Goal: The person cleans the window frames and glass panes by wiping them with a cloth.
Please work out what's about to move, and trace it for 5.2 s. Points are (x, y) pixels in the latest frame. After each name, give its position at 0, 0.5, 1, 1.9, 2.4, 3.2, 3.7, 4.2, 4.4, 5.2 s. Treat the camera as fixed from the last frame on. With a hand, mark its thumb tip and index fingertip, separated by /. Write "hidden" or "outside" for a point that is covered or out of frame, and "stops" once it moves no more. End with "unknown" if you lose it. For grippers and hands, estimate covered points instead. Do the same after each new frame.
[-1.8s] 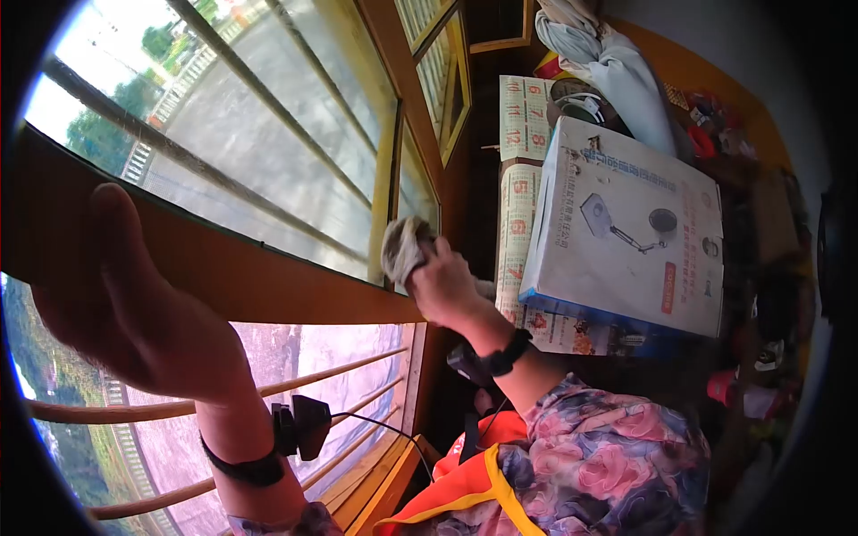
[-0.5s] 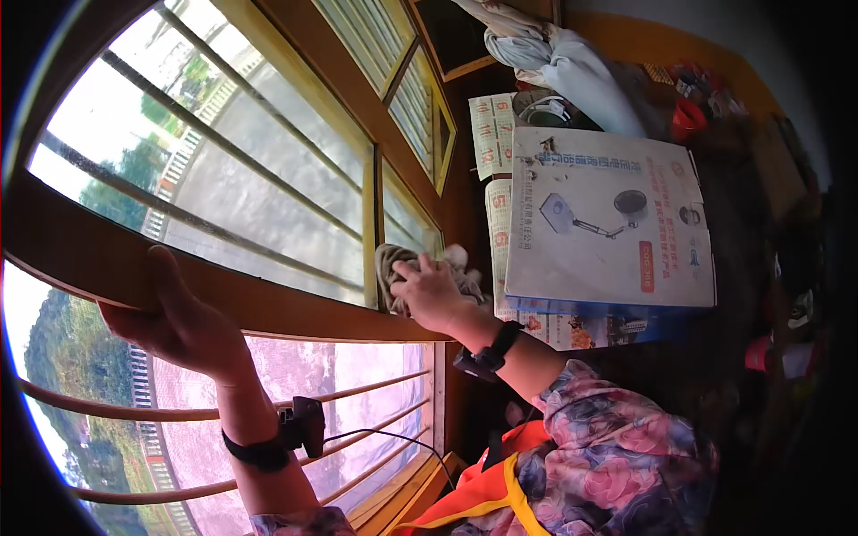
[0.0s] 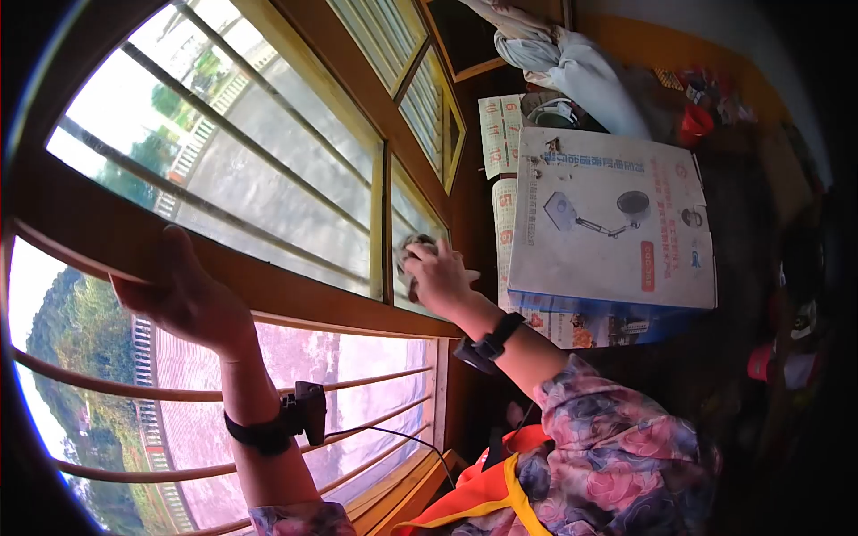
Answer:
grey-brown cleaning cloth: (416, 257) (438, 365) (373, 458) (372, 400) (441, 242) (419, 229) (415, 231) (397, 215) (385, 175) (250, 25)
yellow wooden window sash with green glass: (275, 174) (285, 240) (285, 240) (358, 201) (382, 194) (377, 200) (380, 199) (360, 158) (362, 139) (358, 97)
left hand: (170, 228)/(125, 243) (324, 399)/(317, 395) (402, 455)/(384, 419) (400, 401)/(394, 393) (462, 237)/(455, 218) (444, 227)/(428, 205) (433, 227)/(429, 207) (420, 196)/(410, 186) (397, 153)/(389, 149) outside
right hand: (420, 274)/(409, 267) (479, 344)/(454, 323) (377, 454)/(370, 398) (301, 241)/(299, 167) (344, 228)/(339, 89) (312, 242)/(329, 86) (327, 236)/(337, 80) (332, 256)/(352, 66) (333, 262)/(377, 76) (319, 254)/(322, 166)

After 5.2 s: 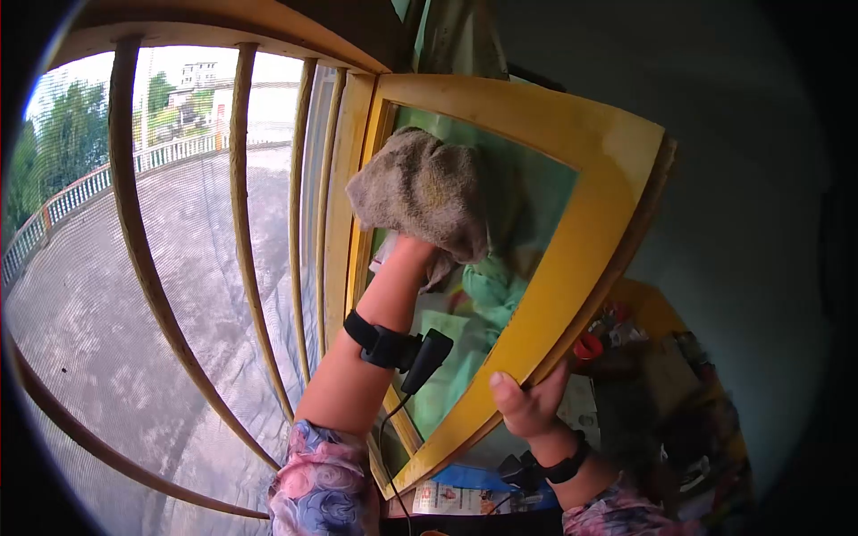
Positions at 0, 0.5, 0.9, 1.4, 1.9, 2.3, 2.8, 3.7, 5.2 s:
grey-brown cleaning cloth: (422, 192) (416, 187) (411, 192) (417, 186) (386, 145) (370, 159) (361, 169) (372, 141) (365, 299)
yellow wooden window sash with green glass: (463, 295) (456, 293) (458, 292) (457, 290) (455, 288) (454, 281) (450, 279) stops
left hand: (463, 197)/(460, 164) (445, 191)/(443, 162) (436, 187)/(441, 162) (443, 184)/(443, 160) (412, 158)/(407, 124) (399, 162)/(390, 134) (389, 169)/(387, 142) (392, 135)/(381, 112) (389, 290)/(379, 275)

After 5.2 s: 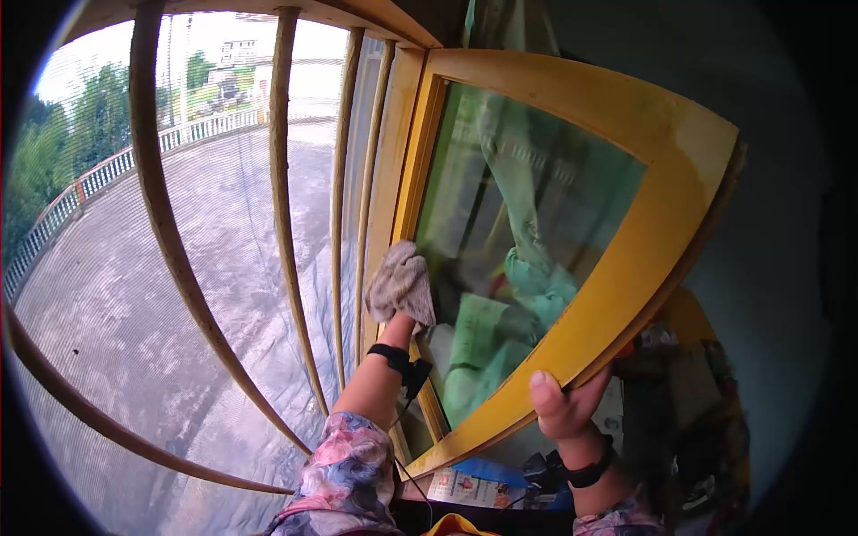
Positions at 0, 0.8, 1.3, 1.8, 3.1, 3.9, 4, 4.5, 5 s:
grey-brown cleaning cloth: (401, 284) (414, 418) (377, 470) (369, 510) (434, 366) (392, 479) (390, 481) (380, 485) (370, 509)
yellow wooden window sash with green glass: (489, 275) (471, 306) (466, 358) (460, 386) (502, 363) (425, 388) (425, 391) (449, 377) (455, 363)
left hand: (427, 276)/(418, 260) (447, 430)/(444, 404) (395, 465)/(394, 454) (389, 509)/(383, 493) (508, 369)/(494, 339) (414, 468)/(407, 467) (412, 473)/(404, 470) (397, 478)/(392, 475) (379, 510)/(368, 502)
right hand: (542, 373)/(567, 334) (543, 365)/(570, 328) (536, 368)/(559, 335) (552, 462)/(561, 432) (511, 425)/(492, 378) (452, 444)/(464, 390) (455, 428)/(461, 396) (521, 424)/(507, 404) (535, 428)/(525, 406)

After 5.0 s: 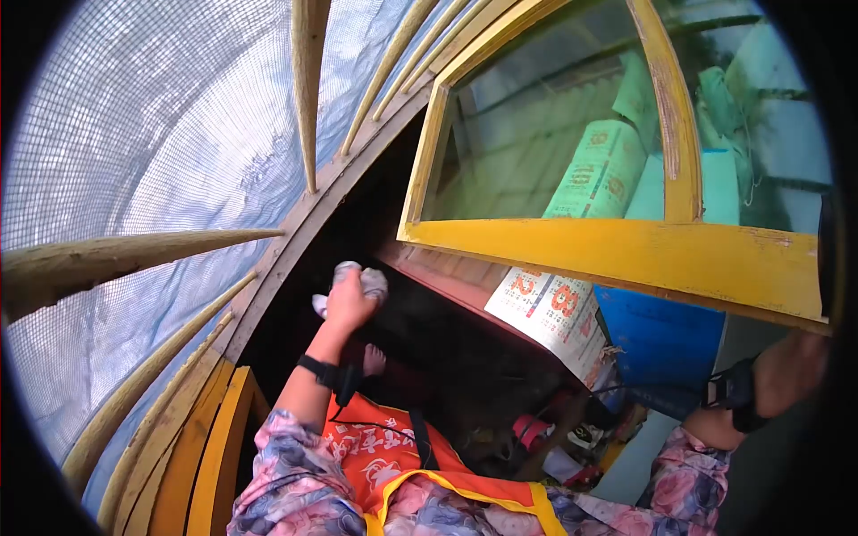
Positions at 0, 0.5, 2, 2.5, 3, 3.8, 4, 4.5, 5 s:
grey-brown cleaning cloth: (357, 285) (516, 254) (417, 285) (457, 356) (354, 487) hidden hidden hidden hidden
yellow wooden window sash with green glass: (737, 127) (733, 132) (727, 148) hidden hidden hidden hidden hidden hidden
left hand: (370, 293)/(358, 272) (527, 283)/(522, 234) (433, 288)/(431, 263) (472, 368)/(442, 305) (374, 505)/(286, 455) unknown

